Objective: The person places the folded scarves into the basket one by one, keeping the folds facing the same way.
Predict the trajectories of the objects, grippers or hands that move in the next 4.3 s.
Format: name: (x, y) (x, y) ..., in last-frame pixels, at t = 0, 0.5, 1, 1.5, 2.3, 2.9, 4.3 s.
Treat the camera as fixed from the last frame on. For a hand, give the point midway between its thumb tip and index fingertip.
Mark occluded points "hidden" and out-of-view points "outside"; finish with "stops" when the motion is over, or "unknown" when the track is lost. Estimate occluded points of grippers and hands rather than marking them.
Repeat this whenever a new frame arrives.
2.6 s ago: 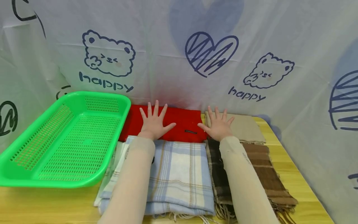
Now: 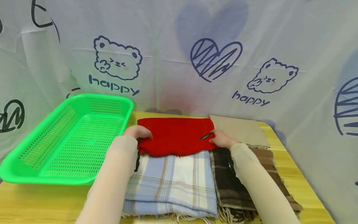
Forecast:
red scarf: (175, 136) (180, 142) (181, 149) (179, 149) (178, 158) (178, 153) (181, 160)
left hand: (152, 136) (156, 143) unknown
right hand: (207, 133) (212, 128) (221, 140) (213, 139) (210, 136) (206, 127) (202, 146)

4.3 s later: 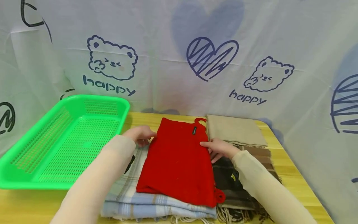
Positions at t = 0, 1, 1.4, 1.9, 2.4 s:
red scarf: (179, 161) (179, 152) (177, 140) (170, 127) hidden
left hand: (155, 140) (162, 125) (157, 112) (150, 99) unknown
right hand: (200, 146) (196, 129) (197, 118) (192, 106) unknown

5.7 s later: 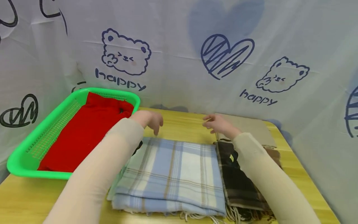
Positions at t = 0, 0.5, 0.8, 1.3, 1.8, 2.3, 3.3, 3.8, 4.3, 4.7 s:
blue and white plaid scarf: (171, 174) (171, 175) (171, 175) (176, 161) (177, 159) (179, 156) (187, 150) (181, 155) (184, 155) (179, 157)
left hand: (160, 128) (150, 139) (149, 140) (152, 132) (151, 130) (150, 139) (162, 140) (160, 153) (171, 140) (164, 142)
right hand: (200, 122) (204, 147) (204, 145) (210, 135) (213, 143) (208, 148) (219, 149) (215, 134) (196, 158) (192, 157)

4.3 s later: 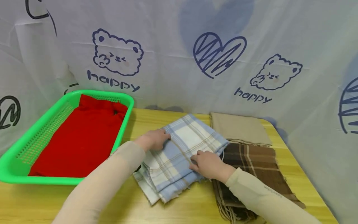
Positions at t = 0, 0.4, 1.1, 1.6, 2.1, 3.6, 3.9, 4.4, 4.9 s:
blue and white plaid scarf: (179, 156) (174, 157) (171, 154) (171, 154) (171, 153) (179, 132) (180, 126) (176, 116) (152, 102)
left hand: (166, 140) (159, 143) (154, 144) (147, 137) (147, 136) (153, 116) (155, 110) (152, 98) (128, 83)
right hand: (191, 158) (187, 157) (187, 140) (197, 138) (195, 139) (200, 121) (202, 117) (199, 106) (178, 93)

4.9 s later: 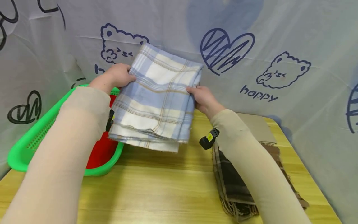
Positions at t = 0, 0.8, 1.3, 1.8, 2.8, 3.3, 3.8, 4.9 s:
blue and white plaid scarf: (158, 98) (124, 121) (137, 127) (152, 126) (125, 98) (79, 87) (82, 103) (112, 126)
green plastic basket: (56, 129) (56, 129) (61, 130) (83, 123) (110, 134) stops
left hand: (135, 78) (106, 104) (121, 114) (133, 115) (106, 83) (55, 79) (64, 92) unknown
right hand: (184, 90) (156, 100) (164, 103) (175, 103) (156, 89) (116, 85) (120, 96) (140, 112)

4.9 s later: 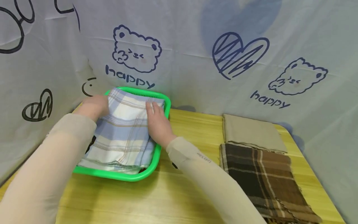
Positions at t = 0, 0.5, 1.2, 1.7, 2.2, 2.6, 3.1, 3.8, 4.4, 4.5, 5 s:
blue and white plaid scarf: (123, 129) (129, 128) stops
brown plaid scarf: (264, 180) (264, 180) (264, 180) (264, 180) (264, 180) (264, 180) (274, 182) (272, 184) (239, 152) stops
right hand: (149, 114) (143, 135) (176, 115) (227, 116) (268, 142) (280, 160) (275, 166) (272, 166) (245, 130) (244, 131) (248, 152)

